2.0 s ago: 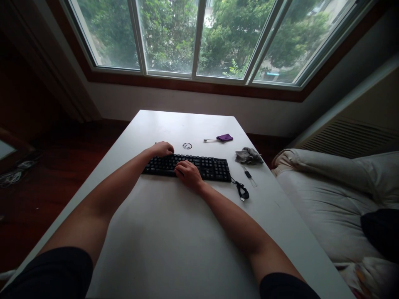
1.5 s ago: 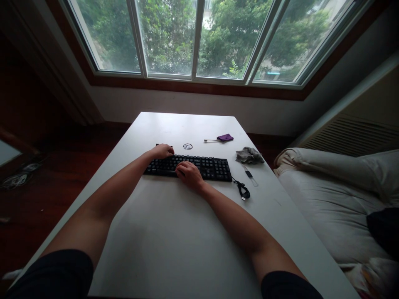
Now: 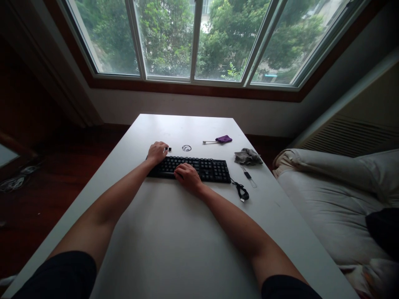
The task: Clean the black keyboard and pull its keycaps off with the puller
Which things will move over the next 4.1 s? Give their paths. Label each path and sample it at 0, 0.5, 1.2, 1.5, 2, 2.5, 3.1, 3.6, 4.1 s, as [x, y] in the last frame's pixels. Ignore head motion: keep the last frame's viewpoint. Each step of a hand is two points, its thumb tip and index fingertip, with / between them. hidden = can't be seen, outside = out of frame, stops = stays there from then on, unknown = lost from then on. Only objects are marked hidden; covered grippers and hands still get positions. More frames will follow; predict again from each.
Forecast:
left hand: [168, 151]/[170, 148] [172, 149]/[173, 148] [166, 156]/[168, 156] [166, 157]/[168, 156] [170, 153]/[172, 146] [173, 162]/[173, 153] [167, 150]/[169, 147] [163, 148]/[168, 146] [158, 149]/[160, 148]

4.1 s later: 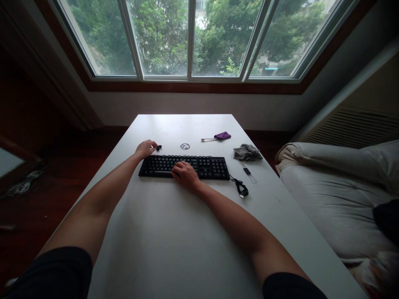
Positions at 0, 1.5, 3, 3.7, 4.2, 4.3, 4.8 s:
left hand: [155, 149]/[157, 148] [159, 153]/[161, 153] [161, 155]/[164, 151] [158, 154]/[159, 152] [158, 153]/[159, 151] stops

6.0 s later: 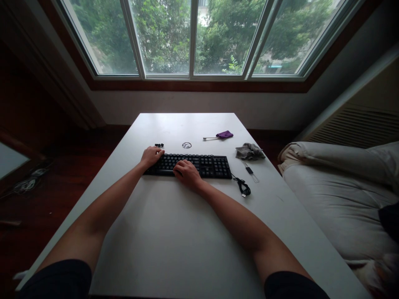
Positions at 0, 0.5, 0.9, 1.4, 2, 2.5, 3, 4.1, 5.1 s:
black keycap: [162, 145] [162, 145] [162, 145] [162, 143] [160, 146] [159, 153] [159, 154] hidden hidden
left hand: [164, 151]/[164, 153] [164, 153]/[161, 155] [163, 151]/[162, 151] [163, 146]/[164, 144] [158, 148]/[160, 147] [159, 155]/[161, 154] [159, 155]/[161, 154] [160, 150]/[159, 152] [158, 147]/[159, 146]

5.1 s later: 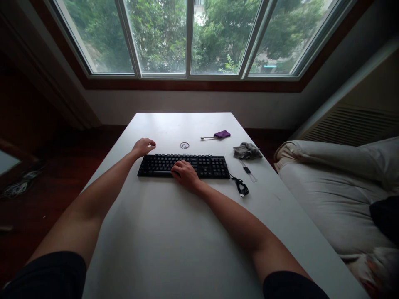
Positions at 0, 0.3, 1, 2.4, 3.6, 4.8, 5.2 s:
black keycap: [154, 146] [152, 153] [152, 155] [151, 156] hidden hidden hidden
black keycap: [153, 146] [153, 146] [153, 146] [153, 146] [153, 146] [145, 155] [145, 155]
left hand: [155, 148]/[156, 146] [153, 154]/[154, 154] [153, 156]/[155, 155] [153, 156]/[154, 155] [152, 150]/[152, 145] [147, 156]/[148, 156] [146, 157]/[147, 156]

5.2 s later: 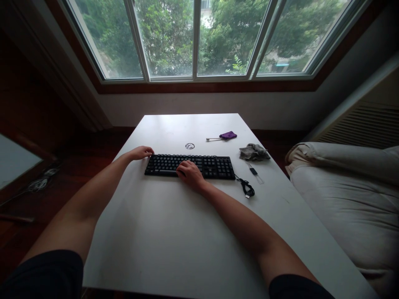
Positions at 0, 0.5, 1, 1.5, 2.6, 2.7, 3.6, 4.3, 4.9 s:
black keyboard: [190, 166] [190, 166] [190, 166] [190, 166] [190, 166] [190, 166] [192, 160] [210, 161] [218, 156]
grey cleaning cloth: [254, 152] [254, 152] [254, 152] [254, 152] [250, 150] [246, 149] [218, 136] stops
wire keycap puller with black handle: [256, 174] [256, 174] [256, 174] [256, 174] [256, 174] [256, 174] [254, 171] [235, 140] [223, 143]
left hand: [153, 156]/[154, 156] [152, 158]/[153, 156] [156, 155]/[153, 157] [155, 156]/[154, 157] [166, 173]/[161, 157] [166, 172]/[161, 157] [170, 169]/[165, 154] [182, 169]/[179, 155] [191, 164]/[186, 152]
right hand: [177, 172]/[177, 173] [177, 172]/[176, 173] [177, 172]/[177, 173] [177, 172]/[177, 173] [251, 153]/[257, 149] [249, 151]/[253, 147] [254, 169]/[261, 171] [237, 140]/[239, 141] [252, 150]/[251, 151]

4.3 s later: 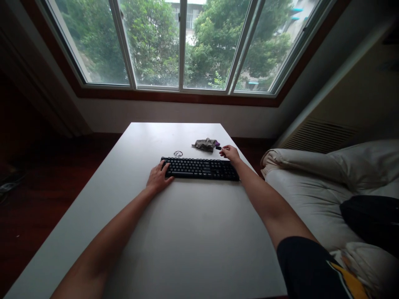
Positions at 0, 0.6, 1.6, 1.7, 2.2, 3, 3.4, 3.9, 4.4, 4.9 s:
black keyboard: [199, 169] [206, 164] [215, 165] stops
wire keycap puller with black handle: [220, 149] [209, 151] stops
left hand: [173, 177]/[170, 163] [181, 172]/[177, 160] [185, 171]/[187, 161] [184, 173]/[185, 161] [171, 190]/[174, 181] [175, 199]/[176, 180] stops
right hand: [221, 148]/[223, 150] [234, 157]/[234, 158] [248, 176]/[251, 170] [248, 175]/[251, 169] [196, 187]/[195, 180] [184, 200]/[185, 181] stops

